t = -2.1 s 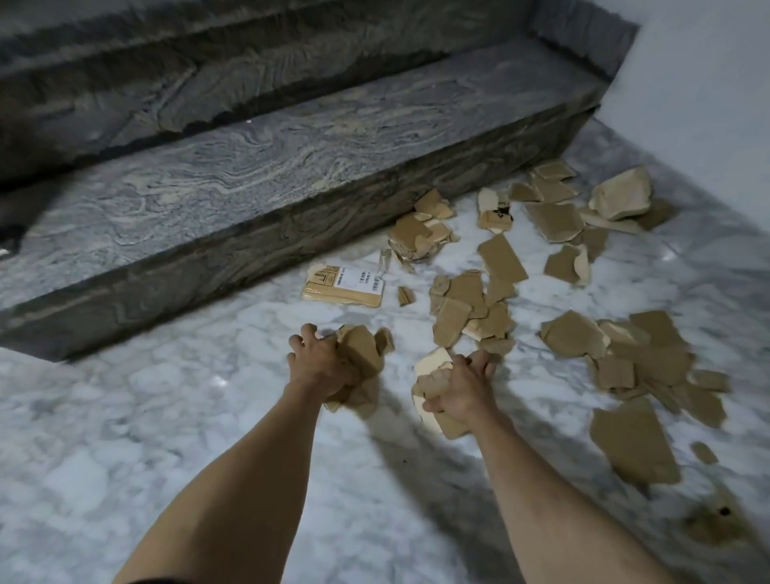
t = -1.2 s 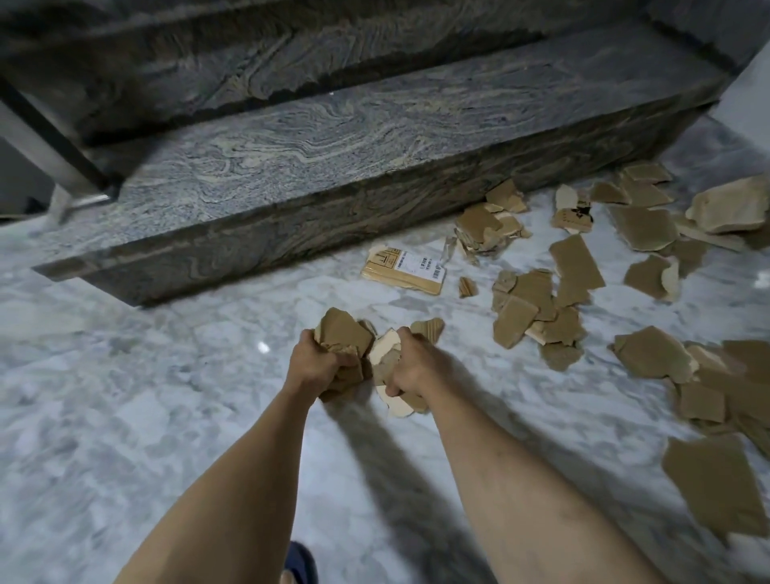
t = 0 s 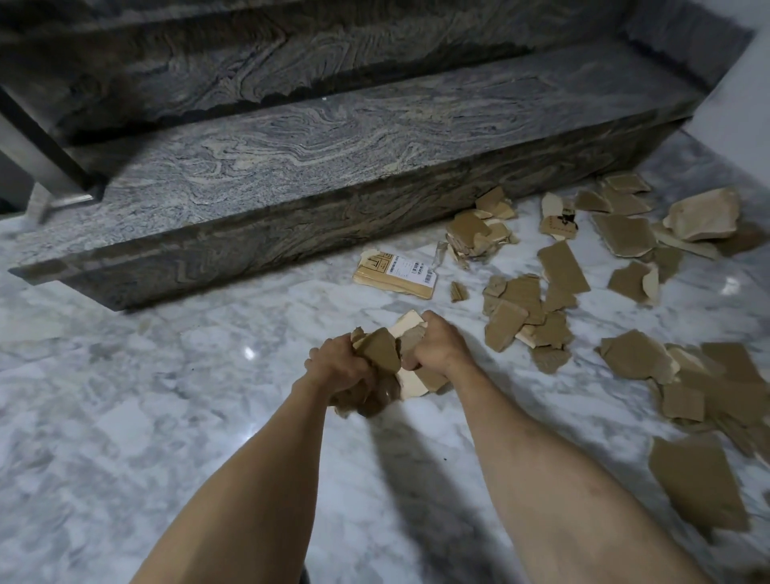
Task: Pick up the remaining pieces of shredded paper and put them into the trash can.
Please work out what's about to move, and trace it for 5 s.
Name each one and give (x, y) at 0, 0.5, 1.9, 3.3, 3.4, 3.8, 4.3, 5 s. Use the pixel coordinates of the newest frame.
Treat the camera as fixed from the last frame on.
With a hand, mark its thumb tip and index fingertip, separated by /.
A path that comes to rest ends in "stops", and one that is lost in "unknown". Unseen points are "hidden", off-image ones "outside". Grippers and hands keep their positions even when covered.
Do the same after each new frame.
bunch of brown cardboard scraps: (369, 367) (337, 339) (416, 358) (405, 280) (405, 280) (398, 264) (408, 247) (423, 245)
bunch of white and brown cardboard scraps: (416, 354) (429, 324) (459, 306) (475, 250) (469, 246) (461, 258) (464, 238) (494, 219)
left hand: (370, 371)/(366, 356) (349, 347)/(335, 338) (421, 361)/(412, 348) (410, 289)/(411, 252) (408, 289)/(403, 273) (411, 266)/(405, 267) (421, 243)/(415, 244) (437, 246)/(429, 240)
right hand: (406, 364)/(422, 314) (404, 328)/(433, 300) (444, 314)/(473, 282) (461, 252)/(505, 217) (455, 250)/(499, 212) (454, 268)/(473, 235) (458, 246)/(476, 217) (490, 223)/(520, 194)

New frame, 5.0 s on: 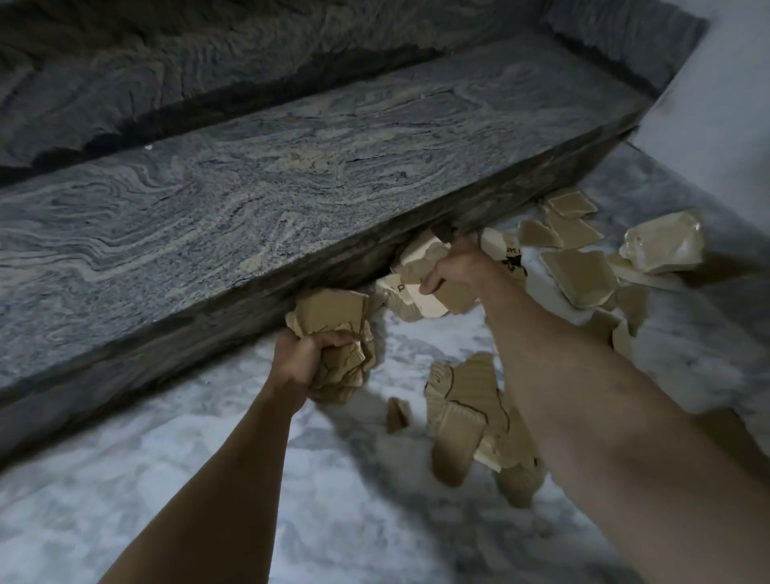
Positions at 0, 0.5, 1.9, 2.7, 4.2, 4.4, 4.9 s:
bunch of brown cardboard scraps: (333, 341) (336, 345) (361, 426) (411, 438) (431, 394) (446, 384) (615, 465)
bunch of white and brown cardboard scraps: (426, 279) (453, 308) (486, 421) (568, 367) (502, 349) (519, 355) outside
left hand: (353, 343)/(343, 329) (356, 345)/(345, 334) (370, 448)/(374, 420) (439, 454)/(428, 425) (442, 388)/(402, 373) (468, 380)/(438, 369) (681, 510)/(604, 418)
right hand: (421, 291)/(454, 240) (434, 318)/(468, 301) (476, 445)/(515, 368) (553, 382)/(585, 360) (499, 369)/(531, 343) (509, 373)/(540, 351) outside

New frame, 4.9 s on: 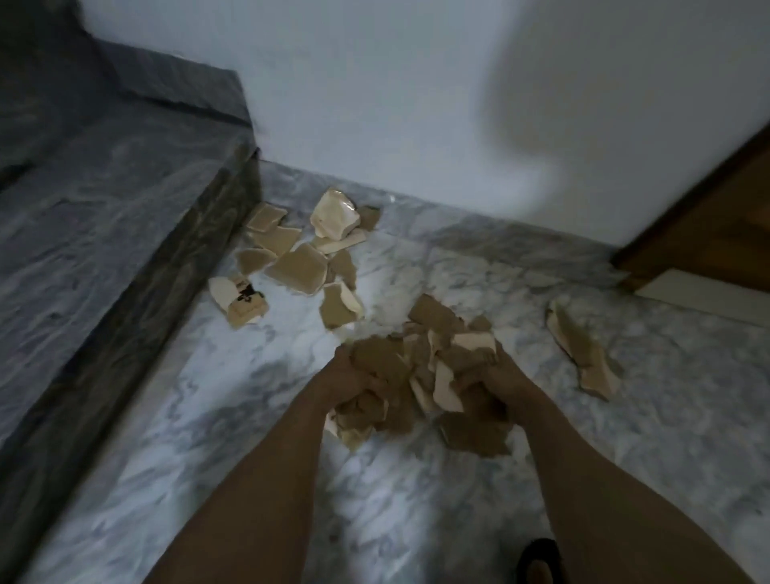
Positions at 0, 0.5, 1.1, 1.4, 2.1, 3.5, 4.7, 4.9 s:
bunch of brown cardboard scraps: (371, 388) (394, 402) (446, 374) (733, 244) hidden hidden hidden hidden
bunch of white and brown cardboard scraps: (451, 371) (460, 410) (534, 374) outside hidden hidden hidden hidden
left hand: (399, 389)/(359, 359) (406, 410)/(387, 378) (491, 375)/(453, 356) outside/(763, 206) unknown
right hand: (449, 376)/(467, 350) (461, 435)/(509, 388) (539, 391)/(541, 356) outside unknown

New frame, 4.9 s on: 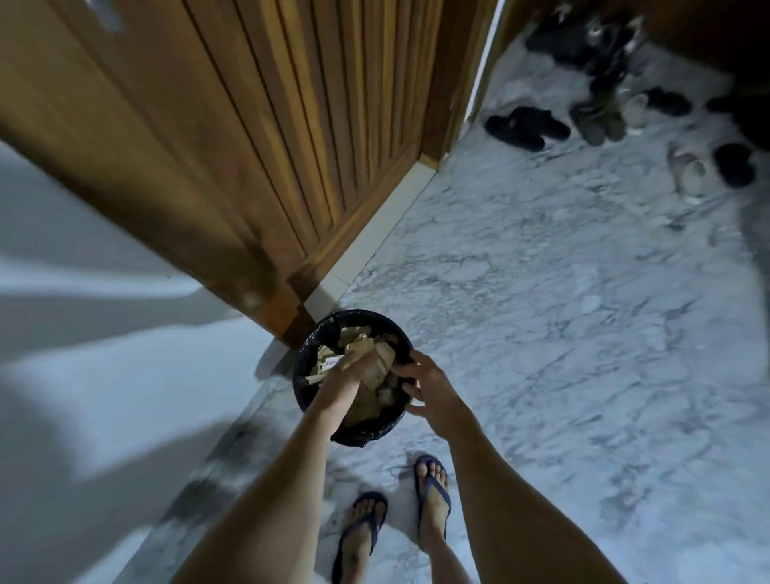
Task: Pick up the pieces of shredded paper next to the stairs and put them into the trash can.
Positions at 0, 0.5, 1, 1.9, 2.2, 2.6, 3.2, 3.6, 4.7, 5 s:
left hand: (384, 351)/(378, 352) (738, 501)/(652, 430) unknown
right hand: (398, 373)/(402, 354) (732, 536)/(720, 498) unknown

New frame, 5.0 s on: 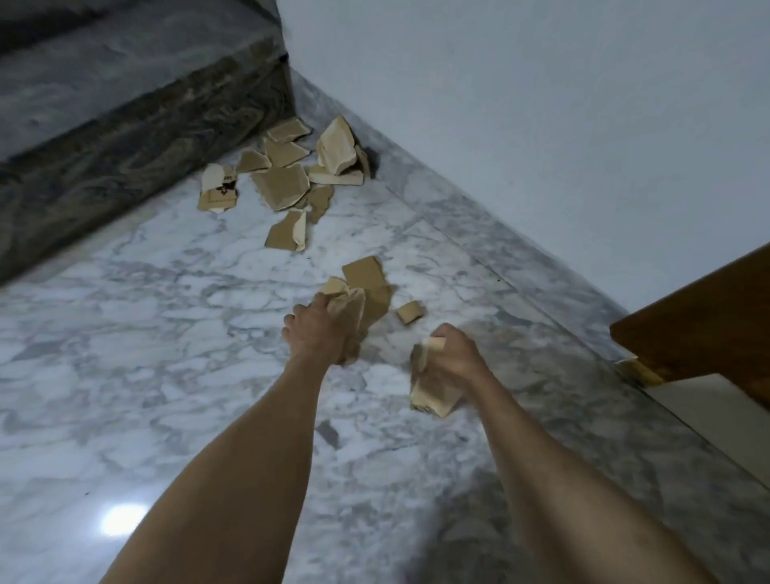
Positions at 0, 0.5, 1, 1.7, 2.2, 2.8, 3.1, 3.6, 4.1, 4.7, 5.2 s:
bundle of torn brown cardboard pieces: (346, 315) (298, 330) (326, 346) (339, 411) (344, 390) (339, 323) (301, 339) (269, 405) (304, 387) (303, 386) (282, 314)
handful of folded tan cardboard scraps: (432, 378) (361, 322) (360, 312) (414, 344) (424, 339) (415, 392) (385, 385) (297, 452) (390, 424) (382, 400) (334, 307)
left hand: (334, 323)/(323, 307) (302, 329)/(292, 330) (322, 341)/(320, 325) (334, 405)/(314, 360) (344, 377)/(326, 376) (328, 320)/(312, 317) (307, 342)/(296, 327) (259, 406)/(260, 399) (292, 383)/(290, 377) (297, 386)/(293, 374) (274, 311)/(267, 313)
right hand: (421, 359)/(428, 341) (361, 323)/(371, 256) (375, 306)/(380, 264) (402, 344)/(424, 301) (415, 336)/(436, 316) (414, 386)/(429, 372) (394, 380)/(405, 366) (312, 435)/(316, 425) (405, 411)/(419, 401) (388, 391)/(403, 376) (334, 320)/(344, 299)

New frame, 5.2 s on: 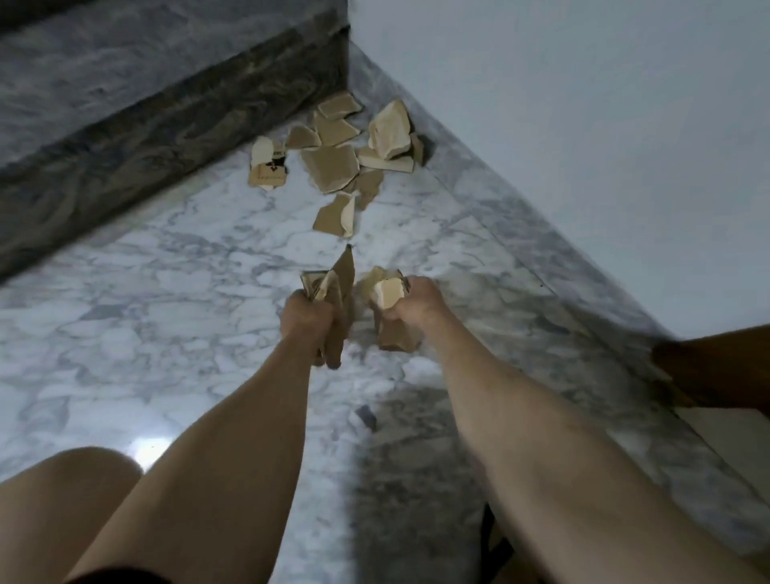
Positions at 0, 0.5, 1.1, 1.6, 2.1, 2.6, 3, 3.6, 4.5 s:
bundle of torn brown cardboard pieces: (333, 305) (340, 223) (349, 217) (283, 175) (288, 170) (286, 169) (293, 141) (312, 136) (294, 132)
handful of folded tan cardboard scraps: (392, 311) (380, 299) (393, 273) (362, 210) (347, 163) (330, 187) (373, 149) (371, 153) (345, 111)
cardboard scrap with black print: (267, 163) (267, 163) (267, 163) (267, 163) (263, 148) (256, 147) (272, 115) (309, 112) (284, 111)
left hand: (326, 302)/(318, 302) (351, 216)/(322, 221) (354, 184)/(326, 195) (287, 160)/(267, 166) (286, 143)/(275, 168) (281, 146)/(245, 141) (308, 131)/(291, 142) (320, 130)/(305, 133) (303, 140)/(296, 138)
right hand: (381, 315)/(391, 294) (375, 295)/(387, 264) (377, 268)/(401, 249) (353, 190)/(394, 186) (323, 150)/(355, 150) (319, 171)/(345, 150) (361, 142)/(376, 120) (360, 141)/(372, 127) (328, 116)/(347, 96)

